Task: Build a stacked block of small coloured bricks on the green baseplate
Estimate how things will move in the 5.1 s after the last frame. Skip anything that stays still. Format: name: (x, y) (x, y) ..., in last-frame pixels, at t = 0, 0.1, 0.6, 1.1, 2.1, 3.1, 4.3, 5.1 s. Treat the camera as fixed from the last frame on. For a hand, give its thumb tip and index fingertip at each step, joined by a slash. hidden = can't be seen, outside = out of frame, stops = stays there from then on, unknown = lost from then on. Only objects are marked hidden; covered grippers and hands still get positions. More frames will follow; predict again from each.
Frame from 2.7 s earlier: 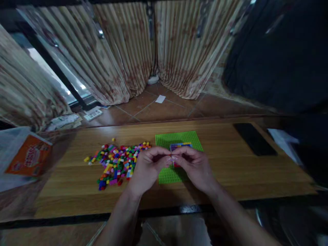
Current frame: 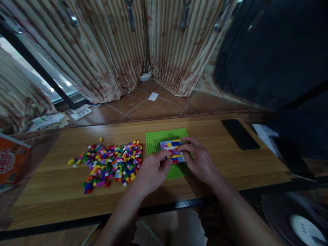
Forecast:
pink-purple brick: hidden hidden hidden hidden hidden (166, 149) (178, 152) hidden
left hand: (172, 160)/(176, 157) (172, 161)/(177, 155) (171, 164)/(181, 157) (168, 160)/(175, 155) (116, 166)/(125, 161) (168, 153)/(167, 147) (181, 163)/(184, 153) (182, 165)/(184, 155)
right hand: (185, 152)/(177, 153) (185, 152)/(177, 154) (187, 153)/(177, 155) (188, 151)/(178, 154) (184, 145)/(180, 146) (167, 152)/(163, 151) (179, 151)/(178, 150) (180, 150)/(179, 149)

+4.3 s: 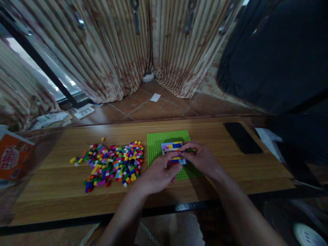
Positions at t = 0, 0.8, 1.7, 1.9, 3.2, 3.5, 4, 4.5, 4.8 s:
left hand: (183, 166)/(185, 156) (184, 167)/(185, 157) (126, 151)/(130, 151) (136, 148)/(140, 149) (173, 153)/(178, 153) (176, 153)/(180, 153) (175, 152)/(179, 153) (175, 152)/(180, 150) (174, 151)/(176, 148)
right hand: (181, 153)/(179, 152) (181, 152)/(181, 151) (184, 145)/(184, 146) (185, 144)/(185, 145) (192, 138)/(193, 134) stops

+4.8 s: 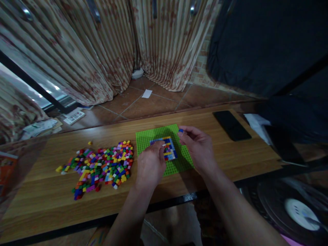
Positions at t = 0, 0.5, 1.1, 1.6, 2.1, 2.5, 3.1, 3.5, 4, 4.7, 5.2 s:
blue brick: (181, 131) (181, 129) (178, 133) (163, 142) hidden hidden hidden hidden hidden hidden hidden
left hand: (162, 148)/(165, 144) (162, 152)/(169, 150) (163, 155)/(170, 151) (145, 150)/(150, 146) (149, 153)/(154, 149) (147, 153)/(153, 150) (106, 157)/(111, 156) (109, 159)/(114, 161) (152, 155)/(156, 155) (154, 152)/(158, 152) (155, 152)/(159, 151)
right hand: (178, 133)/(179, 129) (182, 130)/(181, 128) (179, 132)/(179, 130) (164, 146)/(161, 146) (162, 148)/(162, 144) (162, 148)/(162, 145) (161, 147)/(163, 145) (165, 140)/(168, 139) (166, 138)/(167, 139) (166, 145)/(164, 141) (166, 145)/(163, 141)

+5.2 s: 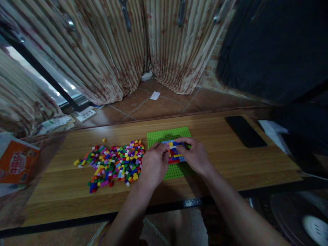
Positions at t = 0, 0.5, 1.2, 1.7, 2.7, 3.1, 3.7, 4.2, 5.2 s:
dark purple brick: hidden hidden hidden hidden (148, 151) (160, 153) (166, 153) hidden hidden
left hand: (166, 152)/(171, 152) (168, 151)/(172, 152) (168, 151)/(169, 152) (157, 148)/(160, 149) (147, 153)/(150, 155) (164, 157)/(165, 159) (164, 157)/(170, 156) (166, 158)/(171, 156) (142, 153)/(147, 155)
right hand: (178, 147)/(174, 142) (178, 146)/(175, 142) (173, 147)/(174, 143) (172, 148)/(174, 144) (174, 145)/(172, 143) (164, 156)/(158, 154) (169, 152)/(166, 151) (171, 150)/(170, 147) (174, 147)/(173, 144)

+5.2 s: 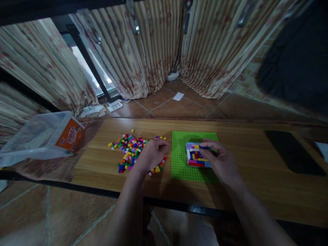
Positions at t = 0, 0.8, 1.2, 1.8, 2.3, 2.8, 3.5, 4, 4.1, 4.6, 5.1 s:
left hand: (168, 148)/(171, 151) (158, 152)/(161, 153) (163, 151)/(164, 155) (163, 153)/(168, 152) (165, 149)/(166, 154) (196, 154)/(197, 150) (195, 154)/(191, 164) (196, 158)/(203, 162) (196, 158)/(203, 162) (196, 158)/(202, 162) (171, 150)/(173, 153)
right hand: (200, 149)/(199, 146) (201, 148)/(199, 146) (201, 147)/(199, 147) (200, 148)/(199, 147) (202, 147)/(200, 145) (199, 153)/(197, 148) (201, 155)/(198, 154) (203, 153)/(201, 149) (202, 152)/(201, 150) (202, 153)/(199, 150) (204, 149)/(202, 147)

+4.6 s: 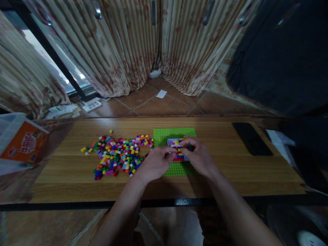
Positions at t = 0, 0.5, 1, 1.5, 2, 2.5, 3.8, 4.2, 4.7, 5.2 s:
black brick: hidden hidden hidden hidden hidden (155, 147) (180, 148) (181, 148) hidden hidden
left hand: (175, 154)/(182, 157) (151, 149)/(153, 152) (143, 163)/(145, 164) (146, 160)/(148, 160) (142, 156)/(144, 158) (155, 152)/(158, 149) (177, 150)/(184, 153) stops
right hand: (182, 148)/(179, 146) (183, 145)/(182, 143) (183, 143)/(182, 143) (183, 143)/(181, 143) (185, 142)/(183, 141) (186, 141)/(183, 141) (187, 141)/(183, 141) (187, 141)/(183, 141) (184, 149)/(181, 141) (184, 149)/(179, 142)

